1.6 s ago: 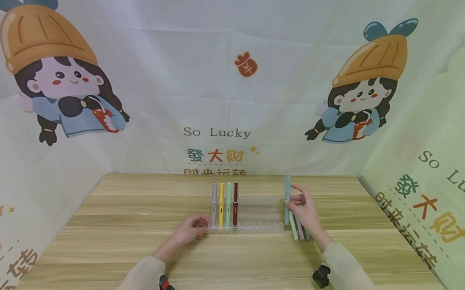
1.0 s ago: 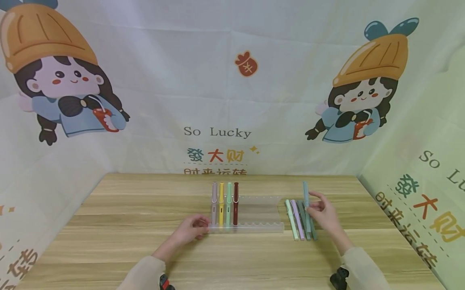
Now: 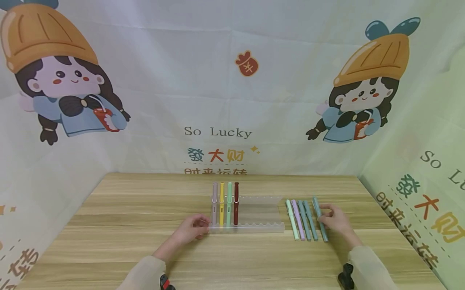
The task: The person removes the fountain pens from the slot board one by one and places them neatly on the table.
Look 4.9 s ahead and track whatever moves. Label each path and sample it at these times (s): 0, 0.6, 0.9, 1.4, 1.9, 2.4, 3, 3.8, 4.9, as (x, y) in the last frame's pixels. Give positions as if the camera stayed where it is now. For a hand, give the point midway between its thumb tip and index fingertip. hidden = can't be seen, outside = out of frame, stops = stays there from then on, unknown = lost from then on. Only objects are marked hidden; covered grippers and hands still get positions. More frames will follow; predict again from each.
right hand: (308, 208) (305, 210) (305, 210) (304, 209) (300, 203) (277, 203) (250, 201) (235, 197) (235, 191)

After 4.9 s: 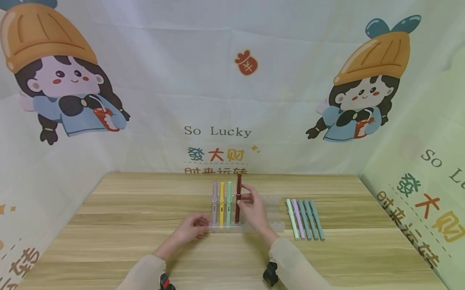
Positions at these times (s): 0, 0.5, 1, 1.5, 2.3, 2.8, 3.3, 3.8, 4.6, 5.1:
dark red fountain pen: (238, 198) (254, 198) (274, 199) (295, 198) (321, 208) (325, 215) (325, 219) stops
right hand: (235, 190) (249, 190) (266, 191) (285, 190) (309, 197) (312, 204) (312, 207) (311, 209) (311, 206) (299, 204)

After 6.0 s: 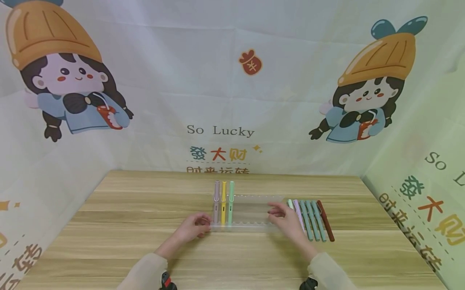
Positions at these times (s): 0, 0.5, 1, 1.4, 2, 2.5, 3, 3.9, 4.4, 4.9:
mint green fountain pen: (231, 202) (231, 202) (231, 202) (231, 202) (231, 201) (234, 196) (250, 195) (279, 197) (298, 199) (315, 204)
right hand: (261, 205) (242, 200) (232, 198) (229, 197) (228, 196) (232, 188) (246, 187) (272, 189) (289, 191) (304, 195)

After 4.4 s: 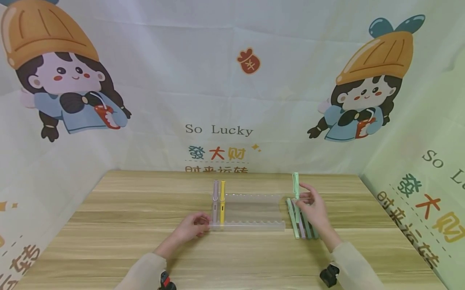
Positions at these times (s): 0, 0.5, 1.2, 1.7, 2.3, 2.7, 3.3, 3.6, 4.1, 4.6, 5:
mint green fountain pen: (297, 197) (314, 203) (334, 213) (335, 219) (333, 220) stops
right hand: (288, 190) (303, 194) (321, 203) (322, 208) (319, 209) (318, 209) (317, 208) (318, 208) (313, 202) (295, 203) (279, 204)

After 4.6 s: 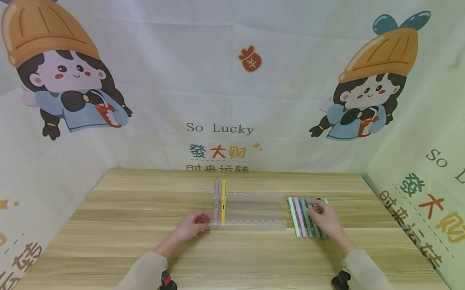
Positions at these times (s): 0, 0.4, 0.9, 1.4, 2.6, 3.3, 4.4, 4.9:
yellow fountain pen: (224, 201) (224, 201) (224, 201) (224, 201) (224, 201) (223, 201) (246, 192) (264, 195)
right hand: (296, 202) (281, 203) (258, 204) (241, 199) (222, 195) (220, 194) (242, 184) (258, 186)

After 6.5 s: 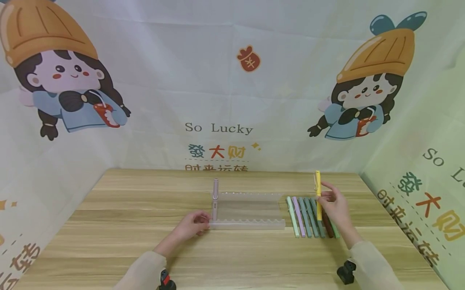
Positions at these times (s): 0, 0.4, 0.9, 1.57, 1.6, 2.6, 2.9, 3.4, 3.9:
yellow fountain pen: (319, 196) (333, 201) (339, 210) (340, 217) stops
right hand: (308, 187) (320, 191) (326, 200) (326, 207) (326, 207) (324, 207) (324, 207) (318, 204) (297, 203)

